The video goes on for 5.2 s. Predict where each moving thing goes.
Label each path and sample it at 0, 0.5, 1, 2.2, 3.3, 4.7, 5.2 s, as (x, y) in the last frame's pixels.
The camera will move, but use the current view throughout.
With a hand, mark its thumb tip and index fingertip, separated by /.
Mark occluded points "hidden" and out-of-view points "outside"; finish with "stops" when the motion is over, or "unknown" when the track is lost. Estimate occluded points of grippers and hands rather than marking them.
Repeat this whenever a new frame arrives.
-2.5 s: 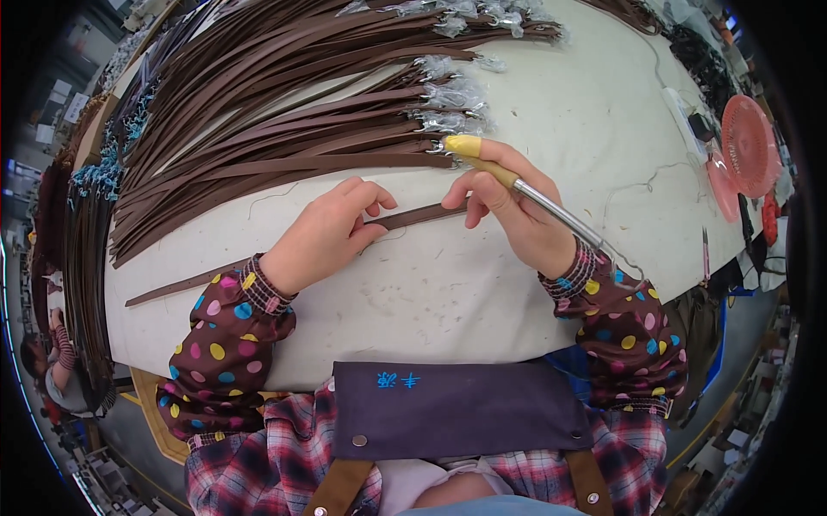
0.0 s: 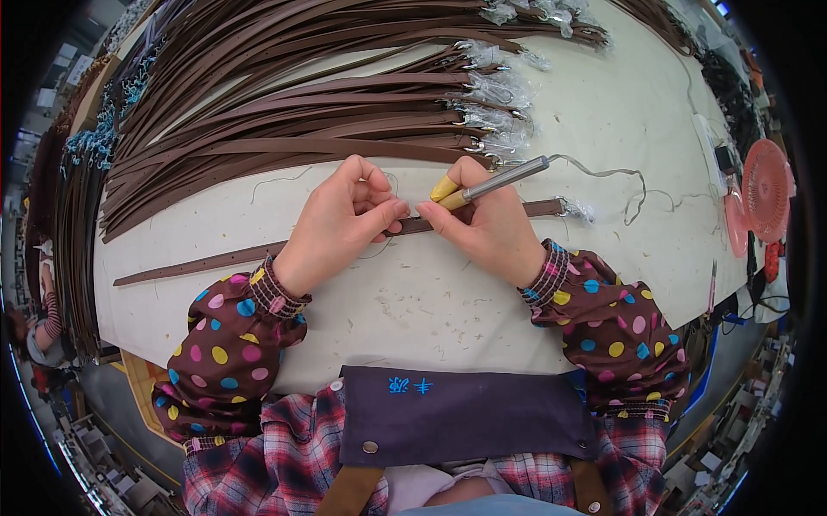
corded thread burner pen: (486, 187) (485, 188) (485, 187) (500, 177) (497, 206) (489, 207) (508, 204)
right hand: (422, 209)/(449, 197) (422, 209)/(448, 197) (420, 210)/(448, 195) (430, 196)/(455, 186) (426, 227)/(451, 213) (419, 229)/(447, 214) (436, 217)/(459, 205)

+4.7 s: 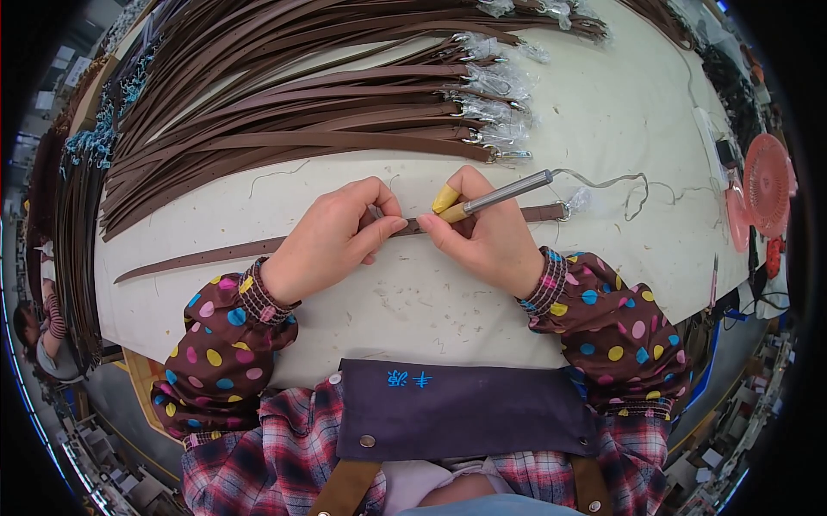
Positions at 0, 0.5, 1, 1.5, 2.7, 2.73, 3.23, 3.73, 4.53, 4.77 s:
corded thread burner pen: (490, 200) (509, 197) (533, 196) (510, 223) (581, 200) (590, 199) (604, 145) (524, 137) (570, 153) (575, 150)
brown strap with metal clasp: (351, 233) (349, 217) (271, 230) (242, 247) (213, 245) (216, 242) (282, 231) stops
bundle of brown straps with clasps: (295, 121) (295, 121) (295, 121) (295, 121) (295, 121) (295, 121) (293, 131) (288, 149) stops
left hand: (400, 221)/(387, 224) (367, 205)/(358, 192) (413, 227)/(395, 208) (366, 210)/(365, 194) (472, 223)/(463, 204) (475, 222)/(467, 203) (415, 165)/(430, 101) (401, 173)/(385, 87) (389, 56)/(407, 32) (360, 47)/(376, 33)
right hand: (420, 223)/(448, 207) (437, 211)/(460, 198) (470, 188)/(471, 175) (479, 205)/(472, 185) (558, 189)/(553, 165) (564, 184)/(559, 160) (570, 113)/(588, 88) (482, 119)/(500, 80) (537, 137)/(553, 99) (545, 134)/(561, 98)

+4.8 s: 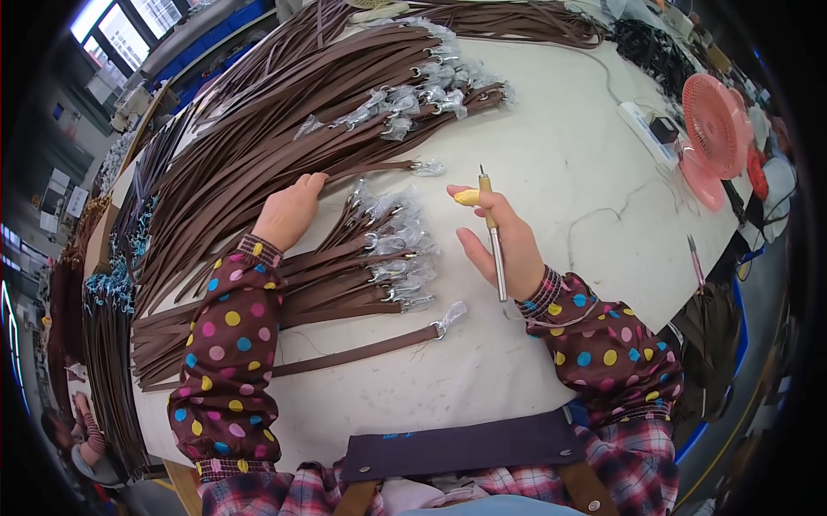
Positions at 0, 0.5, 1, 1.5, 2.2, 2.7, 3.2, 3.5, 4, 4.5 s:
corded thread burner pen: (494, 235) (506, 220) (506, 221) (508, 226) (500, 230) (494, 237) (463, 247) (466, 250) (460, 238) (450, 242)
pair of brown straps with clasps: (267, 215) (184, 168) (81, 250) (138, 299) (181, 307) (180, 310) (261, 296) (279, 300) (250, 268) (257, 283)
left hand: (309, 197)/(319, 179) (221, 162)/(222, 144) (61, 266)/(66, 226) (137, 302)/(141, 291) (248, 264)/(243, 245) (266, 248)/(256, 235) (402, 251)/(406, 232) (401, 281)/(410, 253) (93, 302)/(91, 299) (192, 323)/(182, 287)
right hand: (465, 232)/(464, 196) (472, 216)/(474, 182) (474, 214)/(476, 180) (476, 218)/(473, 188) (472, 225)/(467, 195) (465, 230)/(461, 201) (418, 273)/(422, 215) (424, 260)/(426, 223) (422, 248)/(420, 218) (415, 263)/(405, 223)

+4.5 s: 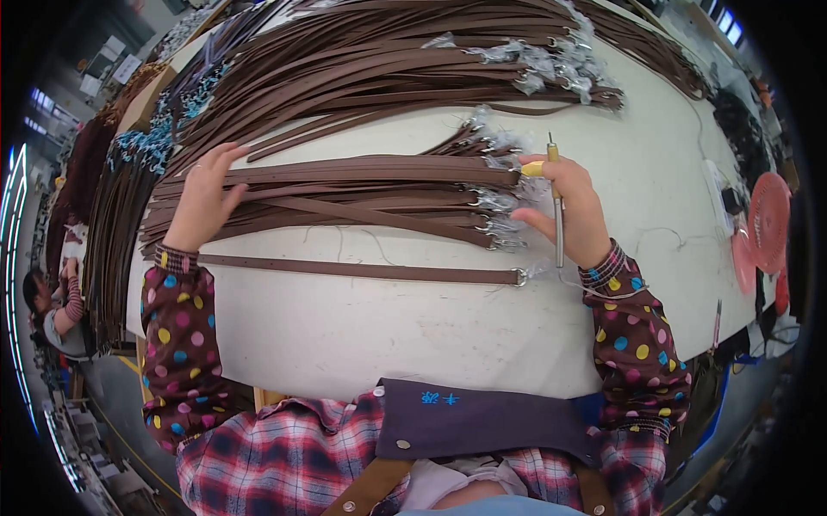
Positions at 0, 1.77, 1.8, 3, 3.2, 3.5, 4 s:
corded thread burner pen: (558, 203) (584, 197) (584, 198) (546, 286) (542, 284) (535, 279) (548, 281)
brown strap with metal clasp: (323, 268) (323, 268) (323, 268) (346, 265) (332, 280) (330, 271) (331, 278)
left hand: (239, 192)/(245, 150) (457, 192)/(468, 178) (454, 196)/(463, 184) (454, 281)/(461, 268) (441, 272)/(439, 263) (444, 271)/(450, 257) (473, 289)/(474, 270)
right hand: (516, 208)/(527, 167) (542, 190)/(557, 155) (542, 192)/(557, 159) (520, 287)/(522, 265) (512, 285)/(514, 261) (507, 278)/(509, 257) (519, 279)/(516, 256)

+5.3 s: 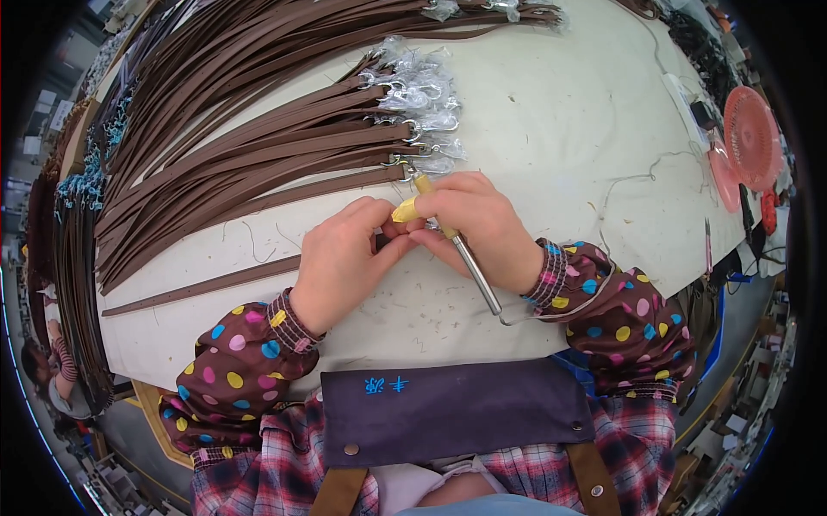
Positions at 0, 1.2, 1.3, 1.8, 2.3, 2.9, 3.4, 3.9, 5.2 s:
corded thread burner pen: (456, 241) (482, 194) (482, 197) (484, 197) (482, 198) (489, 191) (485, 193) stops
left hand: (409, 239)/(392, 228) (394, 226)/(380, 229) (395, 226)/(381, 229) (395, 225)/(383, 229) (396, 225)/(383, 229) (396, 219)/(379, 224) (394, 212)/(378, 220) unknown
right hand: (422, 230)/(409, 208) (419, 225)/(442, 208) (420, 225)/(441, 210) (421, 227)/(444, 210) (421, 227)/(444, 209) (423, 219)/(447, 205) stops

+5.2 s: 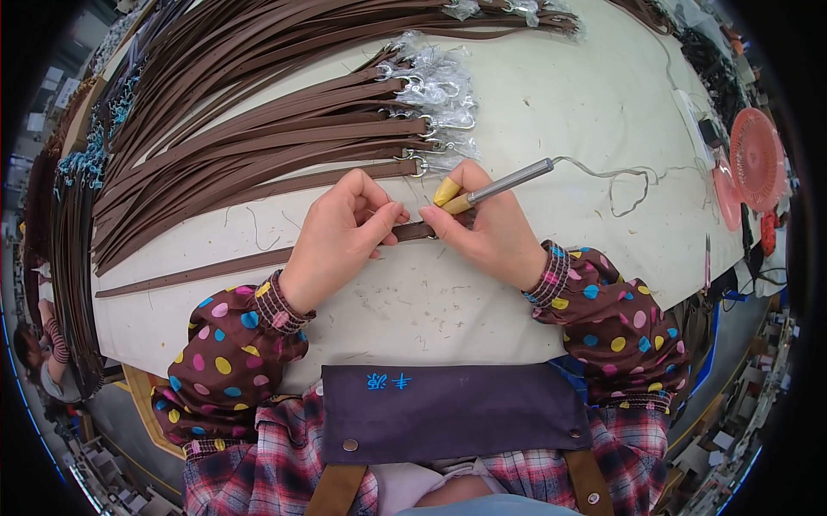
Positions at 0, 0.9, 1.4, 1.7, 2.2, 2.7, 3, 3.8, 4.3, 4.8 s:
corded thread burner pen: (487, 191) (486, 247) (480, 245) (498, 236) (500, 187) (529, 180) (502, 203) (494, 203) (489, 203) (523, 187)
left hand: (397, 204)/(383, 210) (395, 241)/(379, 223) (403, 242)/(388, 223) (394, 244)/(388, 235) (407, 246)/(399, 227) (400, 235)/(388, 231) stops
right hand: (423, 213)/(451, 200) (445, 232)/(440, 210) (445, 234)/(436, 216) (459, 216)/(454, 195) (443, 210)/(456, 193) (462, 193)/(479, 182) (439, 226)/(458, 209) unknown

